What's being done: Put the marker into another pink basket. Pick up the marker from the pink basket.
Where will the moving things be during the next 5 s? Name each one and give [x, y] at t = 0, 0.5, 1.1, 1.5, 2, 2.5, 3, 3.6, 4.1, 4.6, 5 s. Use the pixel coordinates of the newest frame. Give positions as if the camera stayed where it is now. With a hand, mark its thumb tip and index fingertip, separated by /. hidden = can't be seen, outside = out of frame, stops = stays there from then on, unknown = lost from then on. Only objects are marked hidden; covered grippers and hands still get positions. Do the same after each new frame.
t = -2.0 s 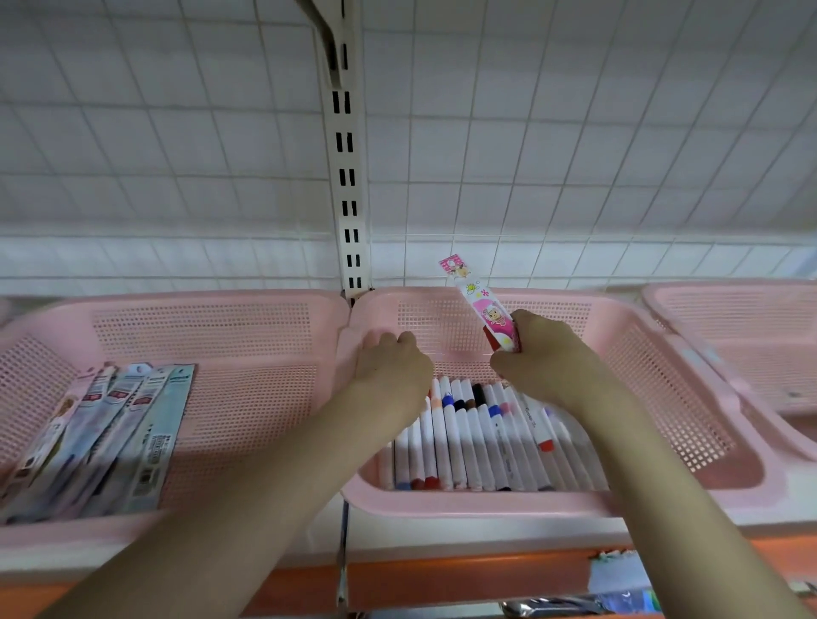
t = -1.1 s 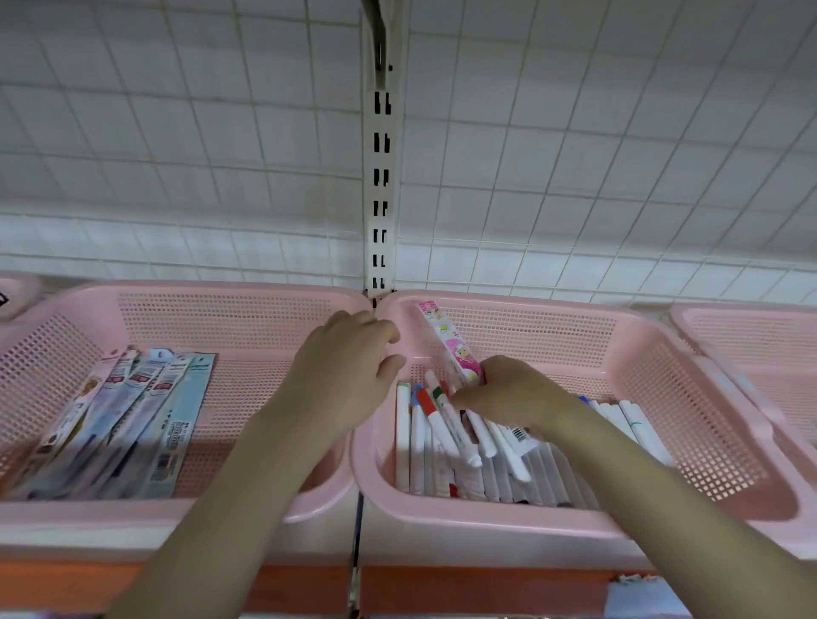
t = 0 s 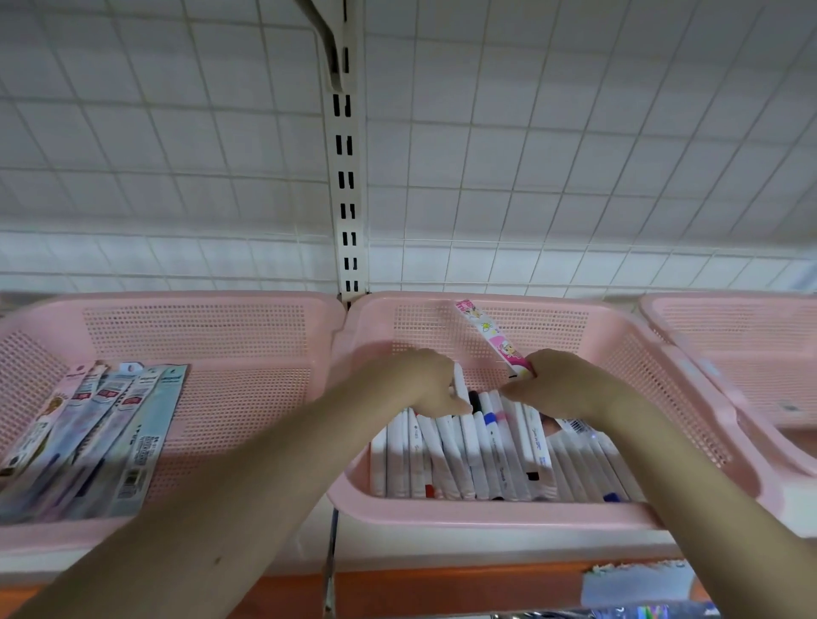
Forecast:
pink cartoon refill packet: [516, 362] [515, 365] [459, 358] [446, 369] [467, 371] [456, 370] [461, 378] [151, 304] [154, 433] [127, 428] [105, 425]
left hand: [467, 399]/[433, 394] [441, 400]/[402, 393] [433, 373]/[420, 366] [419, 350]/[417, 335] [426, 357]/[424, 340] [413, 353]/[407, 336] [395, 352]/[389, 330] outside outside outside outside
right hand: [516, 387]/[529, 394] [517, 387]/[528, 392] [458, 386]/[462, 376] [442, 396]/[452, 399] [457, 387]/[471, 407] [443, 384]/[468, 394] [447, 390]/[484, 407] [136, 306]/[130, 319] [127, 447]/[156, 441] outside outside

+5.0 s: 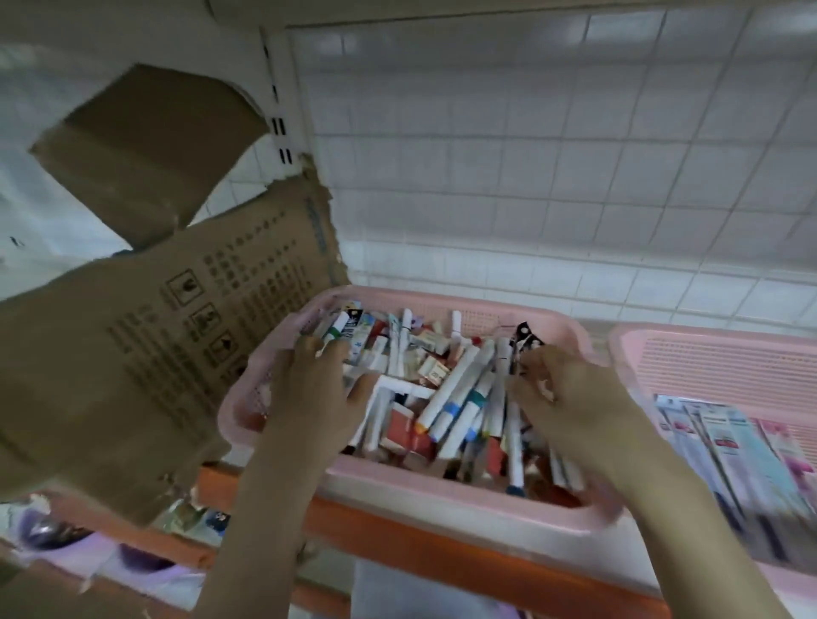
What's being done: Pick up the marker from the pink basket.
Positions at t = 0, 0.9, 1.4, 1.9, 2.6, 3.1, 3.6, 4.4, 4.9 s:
bunch of white markers: hidden hidden hidden hidden hidden [477, 383] [456, 384] [444, 396] [454, 385]
bundle of refill packets and markers: [345, 351] [344, 351] [345, 353] [348, 349] [375, 352] [382, 353] [381, 359] [361, 328] [368, 335]
white marker with green band: [331, 336] [330, 335] [336, 338] [343, 329] [369, 337] [377, 333] [377, 345] [350, 304] [354, 308]
black and white refill packet: hidden hidden [345, 336] [349, 329] [377, 338] [387, 335] [386, 346] [360, 309] [365, 312]
left hand: [377, 364]/[348, 335] [378, 384]/[320, 336] [367, 384]/[320, 364] [346, 359]/[328, 338] [395, 379]/[356, 340] [381, 374]/[358, 343] [364, 381]/[361, 345] [365, 346]/[350, 306] [367, 358]/[358, 321]
right hand: [505, 369]/[513, 364] [433, 386]/[489, 367] [433, 386]/[484, 363] [373, 376]/[381, 384] [426, 380]/[491, 400] [437, 371]/[504, 388] [423, 379]/[463, 385] [428, 419]/[449, 408] [442, 402]/[449, 405]

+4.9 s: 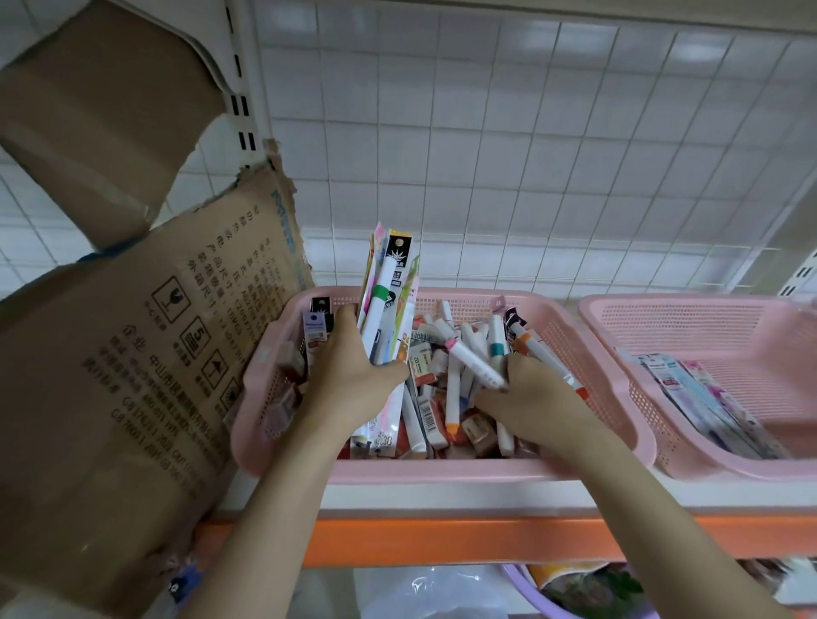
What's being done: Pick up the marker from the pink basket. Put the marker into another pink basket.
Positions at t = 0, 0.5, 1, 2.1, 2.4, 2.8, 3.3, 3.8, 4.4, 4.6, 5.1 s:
bunch of white markers: [489, 370] [524, 337] outside outside outside outside outside outside outside outside outside
bundle of refill packets and markers: [386, 334] [397, 304] [781, 334] outside outside outside outside outside outside outside outside
white marker with green band: [377, 306] [386, 284] [770, 323] outside outside outside outside outside outside outside outside
black and white refill packet: [388, 309] [400, 282] [792, 309] outside outside outside outside outside outside outside outside
left hand: [399, 358]/[379, 320] [412, 336]/[397, 293] [812, 374]/[792, 329] outside outside outside outside outside outside outside outside
right hand: [477, 389]/[491, 390] [506, 346]/[523, 338] outside outside outside outside outside outside outside outside outside

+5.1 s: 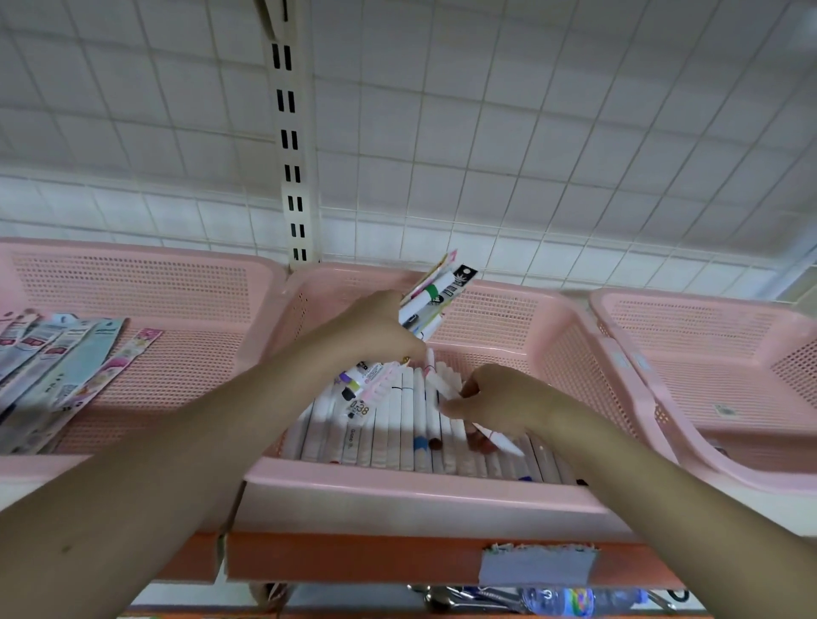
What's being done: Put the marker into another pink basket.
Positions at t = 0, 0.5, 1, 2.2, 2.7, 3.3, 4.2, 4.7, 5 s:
bunch of white markers: [467, 411] [508, 421] [471, 421] stops
bundle of refill packets and markers: [406, 329] [435, 363] [395, 311] [398, 342] [395, 339] [382, 323] [434, 345] [393, 326] [410, 330]
white marker with green band: [424, 299] [462, 339] [413, 278] [417, 329] [431, 340] [524, 343] [494, 424] stops
white marker with black end: hidden hidden hidden hidden hidden hidden hidden [443, 349] [521, 394]
lime green refill packet: hidden hidden hidden hidden hidden hidden hidden [405, 324] [424, 331]
black and white refill packet: [421, 316] [445, 360] [409, 299] [407, 342] [397, 358] [388, 315] [435, 330] [386, 308] [405, 312]
left hand: [423, 352]/[416, 330] [441, 387]/[436, 357] [410, 329]/[404, 302] [390, 360]/[387, 324] [378, 354]/[382, 318] [390, 330]/[375, 302] [471, 370]/[459, 334] [423, 322]/[420, 316] [438, 337]/[439, 326]
right hand: [442, 401]/[473, 432] [498, 389]/[511, 398] [462, 381]/[476, 401] [470, 301]/[476, 327] [446, 341]/[464, 335] [517, 292]/[520, 285] [450, 327]/[452, 336] [471, 307]/[467, 307] [520, 329]/[512, 340]

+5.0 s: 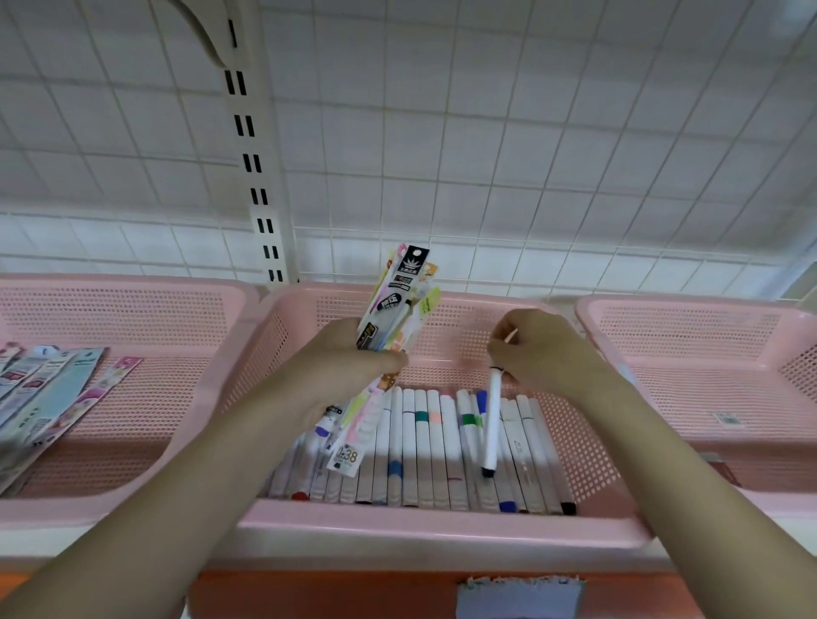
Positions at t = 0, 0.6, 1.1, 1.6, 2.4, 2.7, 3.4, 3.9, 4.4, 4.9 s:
bundle of refill packets and markers: [378, 351] [399, 365] [390, 360] [382, 350] [368, 332] [383, 335] [384, 338] [390, 335] [396, 364] [444, 381]
lime green refill packet: [393, 351] [412, 361] [405, 364] [437, 369] [507, 323] [516, 323] [494, 343] [565, 342] [495, 379] [563, 372]
pale pink refill packet: hidden [380, 448] [377, 451] [388, 431] [478, 343] [521, 342] [507, 362] [532, 374] [555, 384] [577, 394]
yellow cartoon refill packet: hidden hidden hidden hidden [404, 323] [429, 330] [485, 324] [552, 328] [481, 374] [554, 365]
white marker with black band: hidden hidden hidden hidden [389, 335] [400, 367] [407, 387] [528, 400] [524, 454] hidden
white marker with purple end: hidden hidden hidden [346, 425] [350, 411] [367, 411] [376, 419] [392, 413] [419, 423] [475, 452]
light blue refill packet: hidden hidden hidden [393, 354] [378, 344] [388, 344] [388, 359] [400, 352] [405, 377] [457, 394]
black and white refill packet: [373, 332] [391, 346] [383, 343] [381, 337] [361, 314] [379, 314] [379, 318] [384, 317] [388, 344] [438, 362]
left hand: [408, 357]/[407, 345] [436, 381]/[435, 348] [424, 374]/[428, 353] [416, 364]/[417, 357] [399, 339]/[398, 365] [421, 345]/[410, 374] [426, 349]/[423, 356] [429, 347]/[421, 356] [434, 372]/[423, 367] [473, 393]/[458, 391]
right hand: [497, 344]/[489, 355] [433, 338]/[433, 349] [428, 318]/[430, 343] [453, 312]/[446, 324] [482, 277]/[466, 297] [462, 255]/[471, 290] [408, 310]/[433, 326] [511, 327]/[530, 342] [474, 388]/[495, 397] [521, 328]/[535, 353]

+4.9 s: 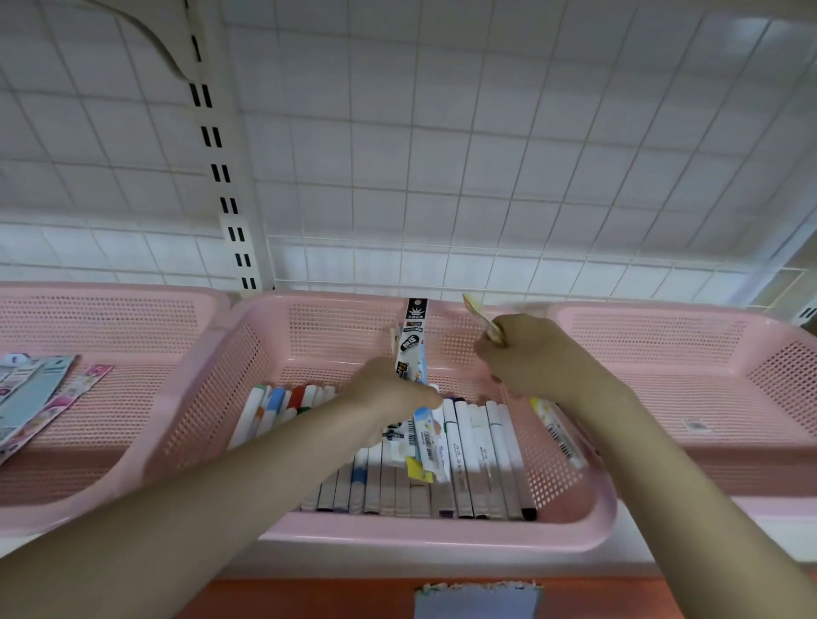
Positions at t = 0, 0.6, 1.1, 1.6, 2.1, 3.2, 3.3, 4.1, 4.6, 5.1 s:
bundle of refill packets and markers: [411, 389] [338, 364] [322, 381] [329, 376] [7, 292] outside outside outside outside outside
lime green refill packet: [523, 380] [455, 391] [429, 392] [491, 376] [61, 290] outside [31, 407] outside outside outside
pale pink refill packet: [536, 402] hidden hidden [501, 395] hidden [111, 424] [134, 430] [73, 432] hidden hidden
yellow cartoon refill packet: [517, 373] hidden hidden [481, 366] [102, 322] outside stops
white marker with purple end: [440, 459] [462, 467] [430, 455] [430, 455] hidden hidden hidden hidden hidden hidden
light blue refill packet: [424, 402] [345, 376] [333, 390] [334, 375] [11, 305] outside [3, 430] [29, 429] stops
black and white refill packet: [406, 370] [334, 341] [315, 348] [296, 340] outside [5, 363] outside [8, 366] outside [38, 373]
left hand: [440, 401]/[425, 399] [371, 353]/[376, 358] [355, 353]/[361, 367] [332, 327]/[358, 349] outside/[59, 270] [28, 380]/[7, 390] [12, 381]/[1, 391] [26, 391]/[16, 393] outside/[9, 338] outside
right hand: [485, 337]/[496, 361] [430, 414]/[449, 419] [430, 409]/[421, 397] [459, 336]/[450, 349] [176, 279]/[191, 303] [62, 370]/[71, 395] [67, 358]/[112, 369] [58, 389]/[78, 394] [83, 420]/[122, 409] [50, 304]/[82, 330]

